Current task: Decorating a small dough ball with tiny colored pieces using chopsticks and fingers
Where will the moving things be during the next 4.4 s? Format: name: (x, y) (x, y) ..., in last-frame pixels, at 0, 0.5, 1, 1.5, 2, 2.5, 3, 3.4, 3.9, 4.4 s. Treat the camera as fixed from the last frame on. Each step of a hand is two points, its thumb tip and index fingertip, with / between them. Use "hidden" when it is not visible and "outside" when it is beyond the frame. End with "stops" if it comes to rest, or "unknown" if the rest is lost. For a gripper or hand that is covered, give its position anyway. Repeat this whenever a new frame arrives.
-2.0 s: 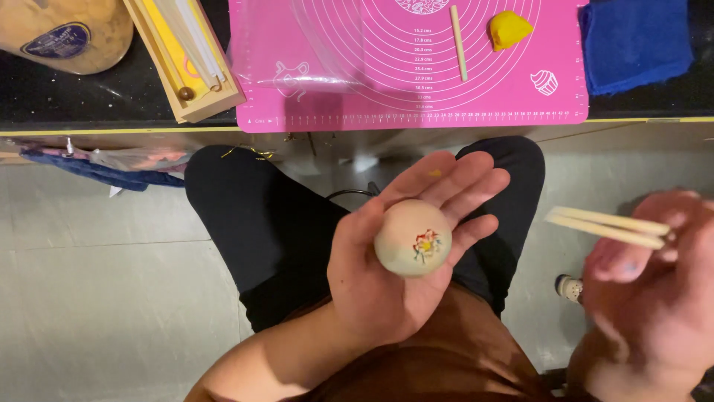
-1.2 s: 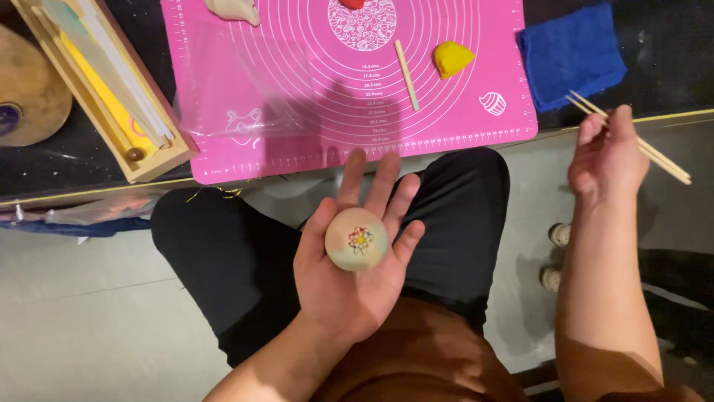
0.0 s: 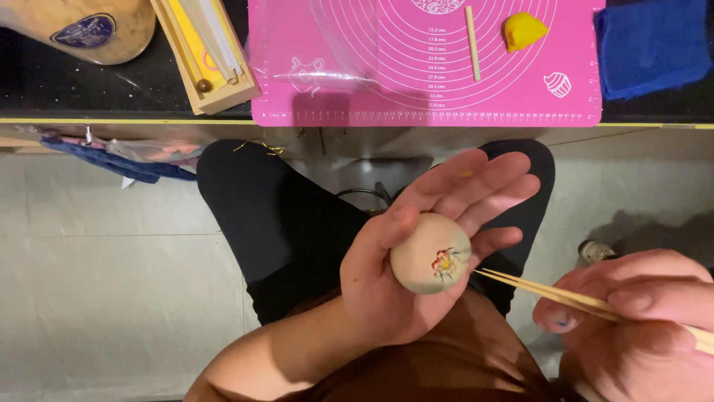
pair of pointed wooden chopsticks: (608, 309) (601, 309) (598, 308) (597, 308) (596, 310) (615, 299) (597, 289) (596, 287) (594, 287) (590, 287)
left hand: (416, 215)/(479, 160) (424, 219)/(491, 167) (424, 223)/(490, 168) (421, 225)/(486, 170) (419, 229)/(486, 173) (406, 228)/(467, 168) (410, 236)/(464, 176) (409, 238)/(469, 178) stops
right hand: (670, 343)/(627, 305) (657, 335)/(614, 299) (646, 327)/(611, 295) (642, 330)/(604, 293) (644, 329)/(600, 295) (680, 306)/(631, 297) (627, 274)/(584, 270) (620, 273)/(576, 271) (615, 269)/(568, 269) (608, 270)/(564, 274)

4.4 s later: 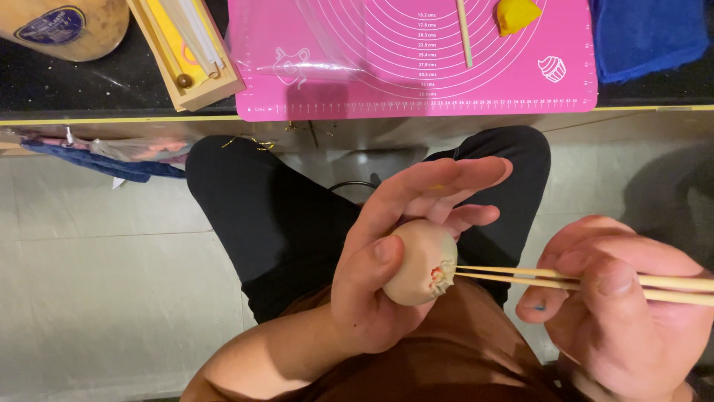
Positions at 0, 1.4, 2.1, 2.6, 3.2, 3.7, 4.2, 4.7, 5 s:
right hand: (608, 263)/(561, 267) (597, 262)/(559, 267) (594, 257)/(559, 272) (597, 262)/(551, 289) (598, 271)/(564, 279) (598, 273)/(551, 297) (598, 280)/(548, 302) (604, 271)/(544, 307) (606, 274)/(551, 304)

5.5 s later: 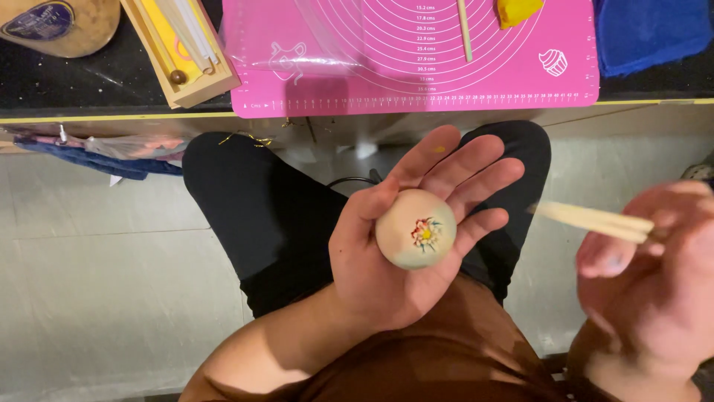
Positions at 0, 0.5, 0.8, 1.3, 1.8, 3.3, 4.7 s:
pale dough ball with flower pattern: (415, 229) (420, 218) (421, 216) (405, 216) (373, 213) (412, 242) (421, 242)
pair of pointed wooden chopsticks: (630, 227) (701, 70) (710, 104) (667, 93) (461, 104) (386, 58) (386, 58)
left hand: (397, 194)/(453, 136) (400, 177)/(458, 131) (402, 178)/(463, 131) (385, 185)/(438, 131) (345, 180)/(397, 122) (393, 202)/(456, 147) (403, 192)/(474, 151)
right hand: (697, 207)/(652, 235) outside/(700, 57) outside/(710, 88) (655, 63)/(660, 60) (445, 78)/(449, 54) (458, 315)/(451, 217) (482, 327)/(459, 220)

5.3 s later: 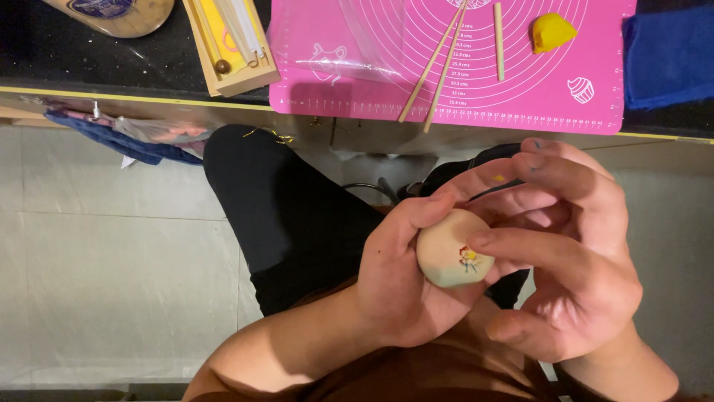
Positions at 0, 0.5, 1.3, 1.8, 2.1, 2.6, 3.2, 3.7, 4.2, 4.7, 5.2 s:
pale dough ball with flower pattern: (455, 248) (455, 248) (445, 243) (433, 248) (433, 250) (434, 250) (435, 245) (457, 232) (451, 233) stops
left hand: (452, 198)/(522, 167) (453, 199)/(523, 165) (431, 201)/(494, 162) (411, 209)/(471, 169) (415, 215)/(474, 171) (418, 218)/(473, 171) (392, 198)/(455, 125) (450, 187)/(504, 162) (426, 200)/(483, 155) (425, 200)/(476, 156) (424, 199)/(476, 156)
right hand: (505, 335)/(489, 237) (507, 335)/(487, 238) (535, 332)/(512, 238) (481, 321)/(493, 249) (477, 328)/(479, 251) (482, 332)/(477, 253) (410, 314)/(482, 200) (461, 264)/(486, 177) (456, 273)/(506, 230) (455, 269)/(496, 228) (457, 270)/(488, 234)

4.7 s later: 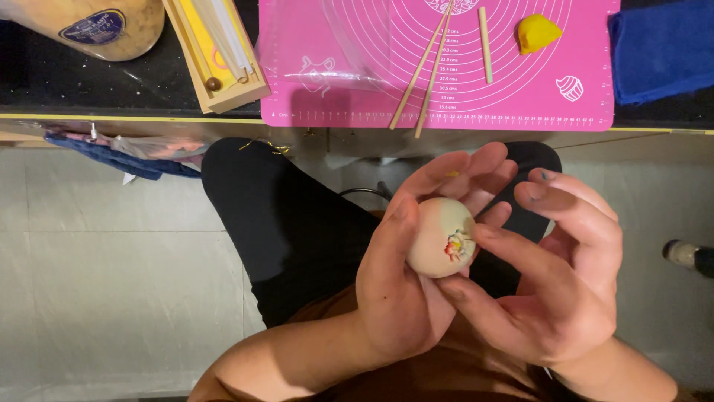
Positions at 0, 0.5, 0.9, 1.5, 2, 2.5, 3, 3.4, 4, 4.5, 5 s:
pale dough ball with flower pattern: (441, 237) (440, 237) (449, 235) (452, 226) (451, 226) (454, 224) (456, 224) (464, 232) (461, 224) stops
left hand: (411, 208)/(461, 162) (410, 208)/(460, 162) (404, 201)/(446, 130) (415, 210)/(448, 154) (416, 213)/(447, 156) (420, 213)/(450, 155) (420, 213)/(451, 158) (420, 223)/(446, 146) (423, 219)/(452, 154) stops
right hand: (448, 274)/(486, 232) (450, 275)/(478, 239) (433, 287)/(486, 194) (455, 264)/(493, 214) (453, 263)/(486, 227) (456, 264)/(490, 225) (458, 263)/(489, 228) (450, 283)/(504, 191) (469, 258)/(506, 223) (475, 259)/(497, 231) (472, 257)/(507, 222)

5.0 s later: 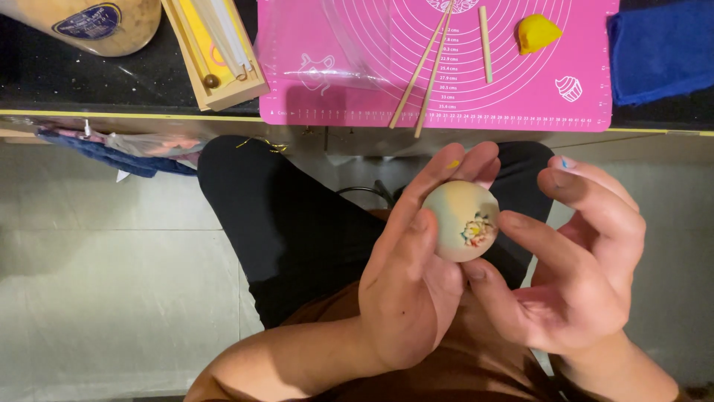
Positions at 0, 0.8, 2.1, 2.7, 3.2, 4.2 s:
pale dough ball with flower pattern: (462, 221) (459, 219) (448, 215) (446, 213) (449, 212) (430, 165)
left hand: (423, 217)/(451, 154) (422, 217)/(450, 155) (402, 192)/(453, 158) (398, 189)/(450, 157) (399, 187)/(453, 158) (386, 122)/(438, 119)
right hand: (473, 258)/(508, 223) (474, 257)/(490, 217) (460, 253)/(483, 223) (461, 250)/(495, 220) (459, 244)/(483, 223) (414, 211)/(419, 126)

